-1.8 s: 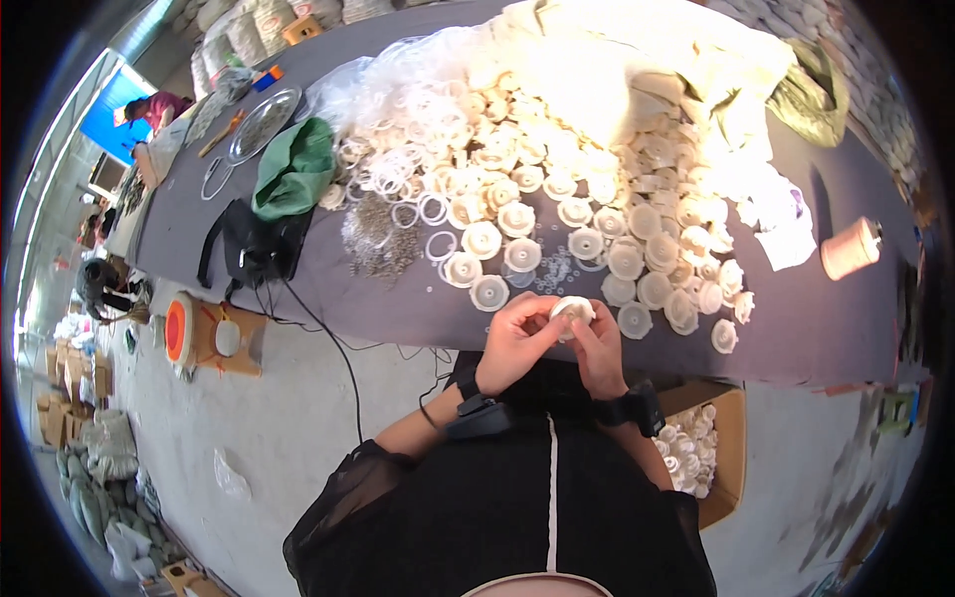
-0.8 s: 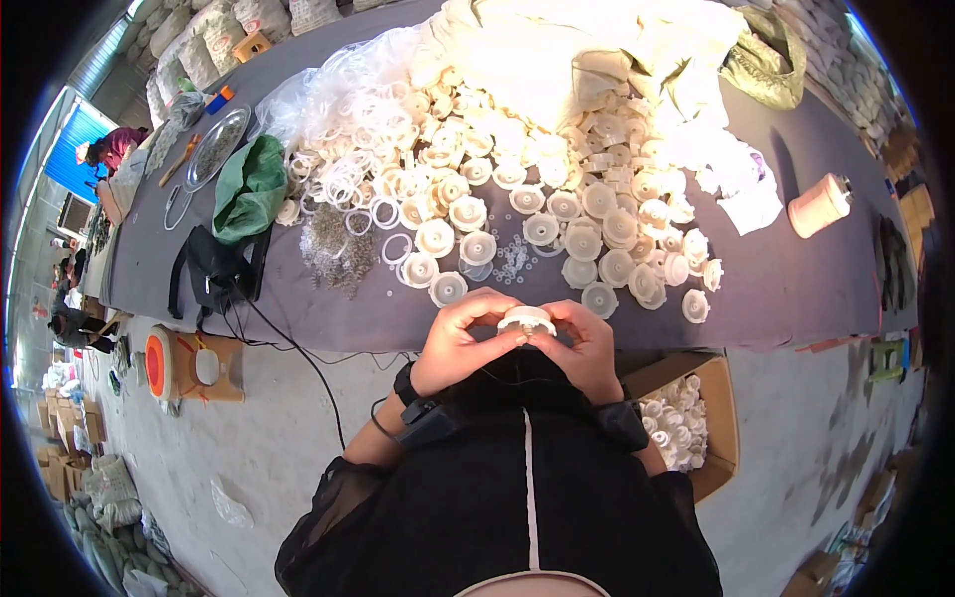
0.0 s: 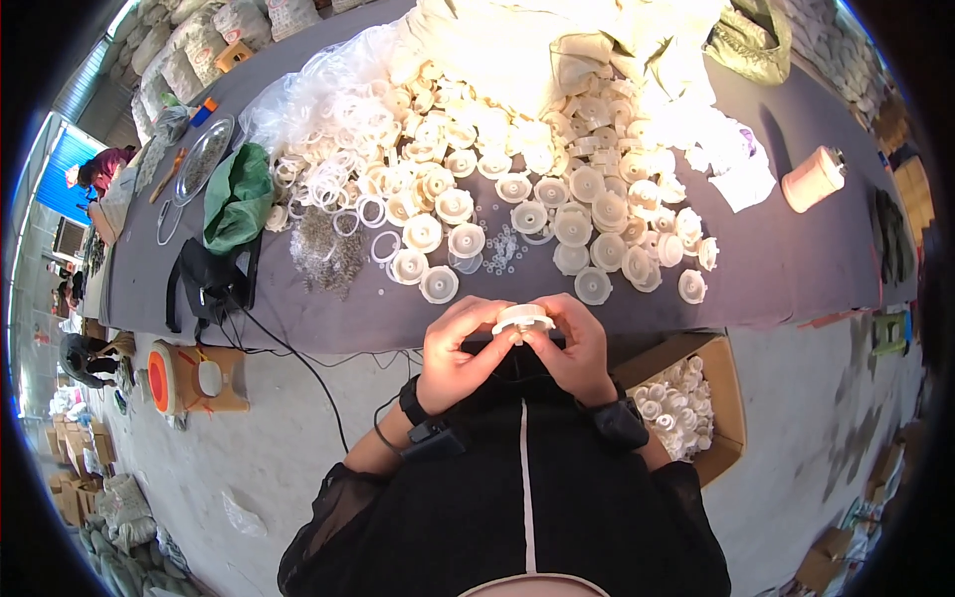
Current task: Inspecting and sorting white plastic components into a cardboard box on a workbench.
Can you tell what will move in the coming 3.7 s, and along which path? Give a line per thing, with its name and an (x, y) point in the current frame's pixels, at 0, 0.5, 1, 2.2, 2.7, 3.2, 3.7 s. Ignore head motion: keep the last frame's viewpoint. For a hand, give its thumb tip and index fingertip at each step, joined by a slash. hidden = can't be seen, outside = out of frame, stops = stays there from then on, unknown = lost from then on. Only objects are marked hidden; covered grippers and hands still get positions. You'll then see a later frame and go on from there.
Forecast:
white plastic cap: (524, 318) (519, 321) (515, 321) (517, 318) (518, 307) (534, 306) (558, 305)
left hand: (510, 333)/(510, 306) (515, 337)/(515, 309) (514, 338)/(512, 317) (520, 329)/(515, 321) (517, 313)/(521, 298) (525, 302)/(529, 285) (530, 254)/(531, 249)
right hand: (528, 331)/(530, 308) (528, 333)/(530, 312) (529, 332)/(528, 310) (532, 323)/(528, 302) (525, 319)/(523, 296) (536, 311)/(538, 299) (567, 306)/(573, 294)

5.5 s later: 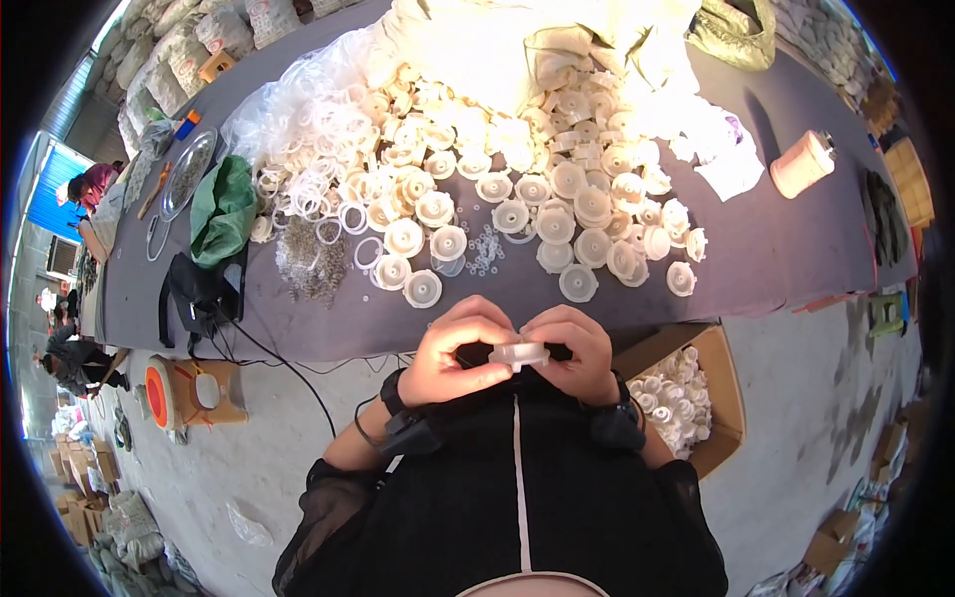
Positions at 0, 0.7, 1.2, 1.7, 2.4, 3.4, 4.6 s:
white plastic cap: (518, 355) (508, 216) (514, 213) (511, 214) (517, 215) (473, 212) (465, 203)
left hand: (511, 368)/(515, 348) (505, 232)/(497, 212) (518, 238)/(515, 229) (476, 212)/(476, 212) (519, 232)/(521, 226) (495, 233)/(493, 225) (476, 213)/(474, 210)
right hand: (526, 352)/(531, 341) (549, 305)/(548, 287) (535, 308)/(528, 302) (529, 313)/(522, 307) (524, 313)/(517, 308) (534, 292)/(524, 285) (496, 229)/(501, 224)

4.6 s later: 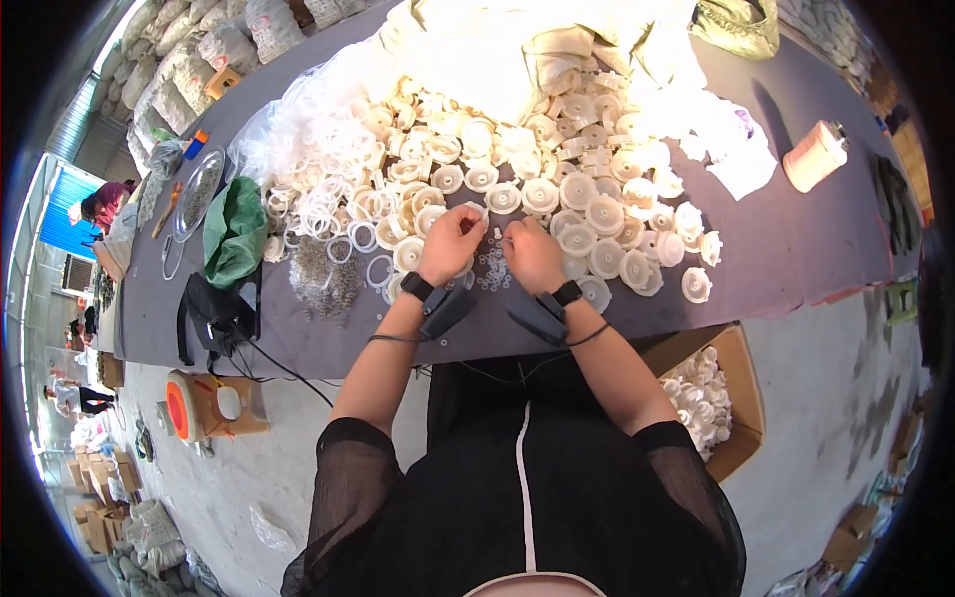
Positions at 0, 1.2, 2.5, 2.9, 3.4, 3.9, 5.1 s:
white plastic cap: (473, 216) (471, 225) (471, 225) (471, 225) (471, 225) (471, 225) (506, 252)
small white plastic pin: hidden (536, 302) (497, 305) (504, 298) (504, 307) (505, 313) (499, 269)
left hand: (484, 227)/(481, 223) (278, 320)/(271, 314) (485, 316)/(490, 308) (480, 311)/(484, 303) (487, 311)/(493, 303) (493, 311)/(496, 297) (486, 255)/(481, 254)
right hand: (505, 241)/(511, 236) (543, 305)/(534, 295) (508, 308)/(500, 307) (514, 295)/(507, 292) (514, 307)/(506, 300) (512, 320)/(505, 310) (507, 276)/(501, 265)

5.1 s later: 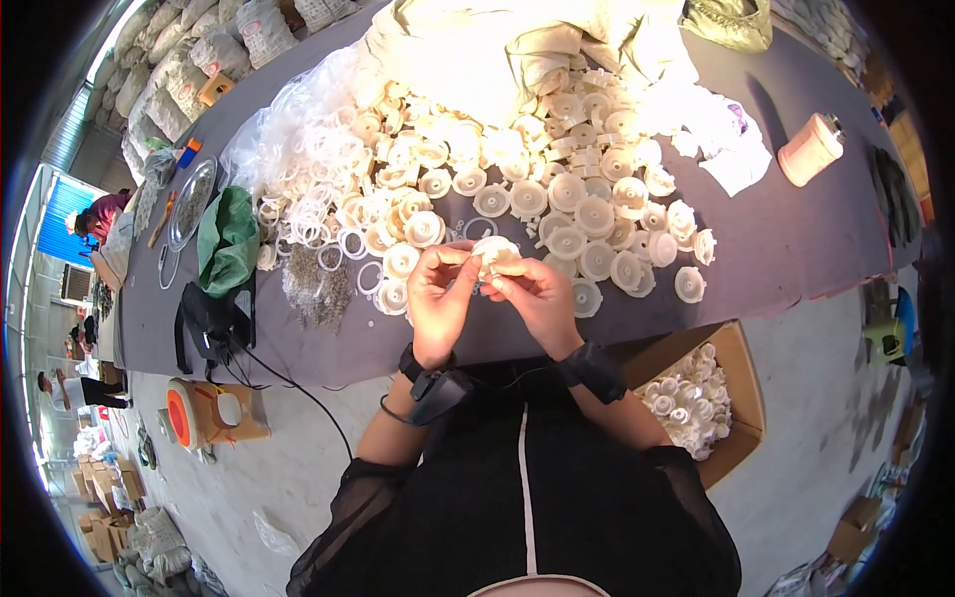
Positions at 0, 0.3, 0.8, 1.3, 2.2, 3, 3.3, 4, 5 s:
white plastic cap: (495, 257) (498, 264) (495, 275) (501, 289) (558, 302) (522, 361) (520, 363) (518, 373) (486, 331)
left hand: (475, 261)/(470, 260) (480, 277)/(475, 276) (476, 288)/(470, 287) (486, 306)/(477, 305) (519, 244)/(515, 239) (510, 345)/(514, 339) (505, 358)/(517, 336) (521, 401)/(524, 346) (476, 320)/(471, 312)
right hand: (497, 281)/(491, 270) (503, 287)/(499, 275) (501, 301)/(496, 291) (515, 292)/(527, 271) (557, 302)/(556, 287) (530, 358)/(534, 345) (531, 359)/(533, 347) (530, 367)/(537, 359) (503, 350)/(501, 313)

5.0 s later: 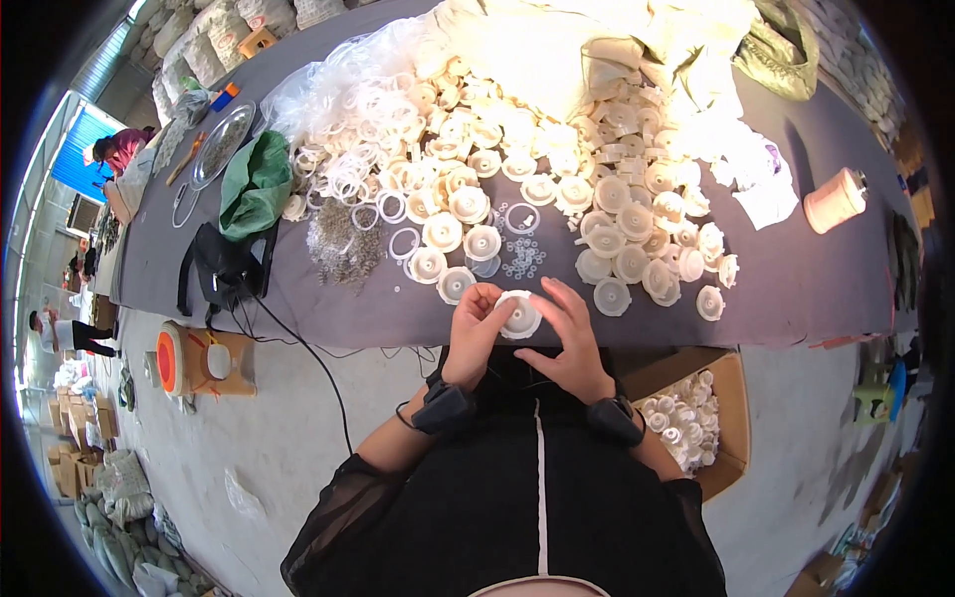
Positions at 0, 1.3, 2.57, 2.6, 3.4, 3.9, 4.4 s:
white plastic cap: (516, 313) (572, 274) (536, 309) (537, 309) (598, 339) hidden hidden
white plastic cap: (612, 297) (612, 297) (612, 297) (612, 297) (612, 297) (615, 298) (565, 329)
thin white ring: (522, 218) (536, 218) (537, 312) (538, 312) hidden hidden hidden
left hand: (509, 301)/(504, 293) (533, 246)/(536, 239) (528, 309)/(536, 295) (528, 305)/(539, 291) (587, 308)/(592, 327) (604, 314)/(609, 305) (540, 304)/(541, 300)
right hand: (531, 334)/(538, 296) (584, 279)/(570, 276) (558, 322)/(546, 312) (558, 323)/(546, 314) (630, 328)/(608, 336) (692, 438)/(701, 436) (588, 313)/(571, 320)

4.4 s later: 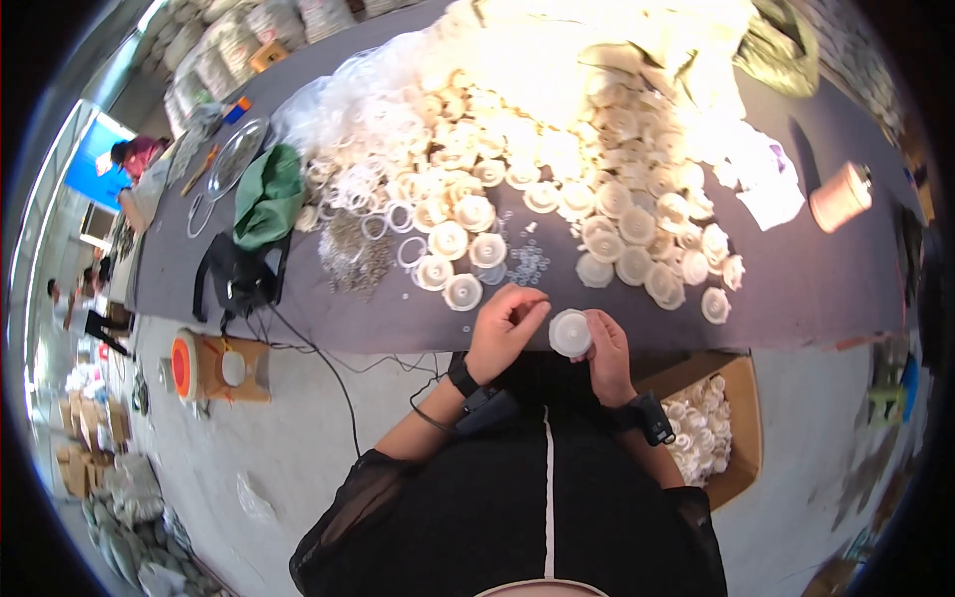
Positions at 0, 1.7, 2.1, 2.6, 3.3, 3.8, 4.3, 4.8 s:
white plastic cap: (570, 333) (574, 320) (562, 333) (553, 352) (544, 333) (556, 326) (677, 407) hidden
white plastic cap: (604, 245) (604, 245) (604, 245) (604, 245) (604, 245) (604, 245) (604, 245) (615, 321)
thin white ring: (412, 252) (563, 326) (556, 336) hidden hidden hidden hidden hidden
left hand: (544, 307)/(545, 304) (547, 317)/(545, 312) (540, 318)/(540, 318) (548, 316)/(546, 319) (525, 296)/(522, 301) (528, 292)/(560, 318) (591, 265)/(599, 249) (594, 305)/(603, 302)
right hand: (592, 317)/(576, 323) (584, 321)/(573, 313) (575, 333)/(563, 324) (573, 326)/(550, 339) (565, 334)/(548, 319) (569, 341)/(558, 325) (679, 419)/(681, 408) (637, 348)/(647, 317)

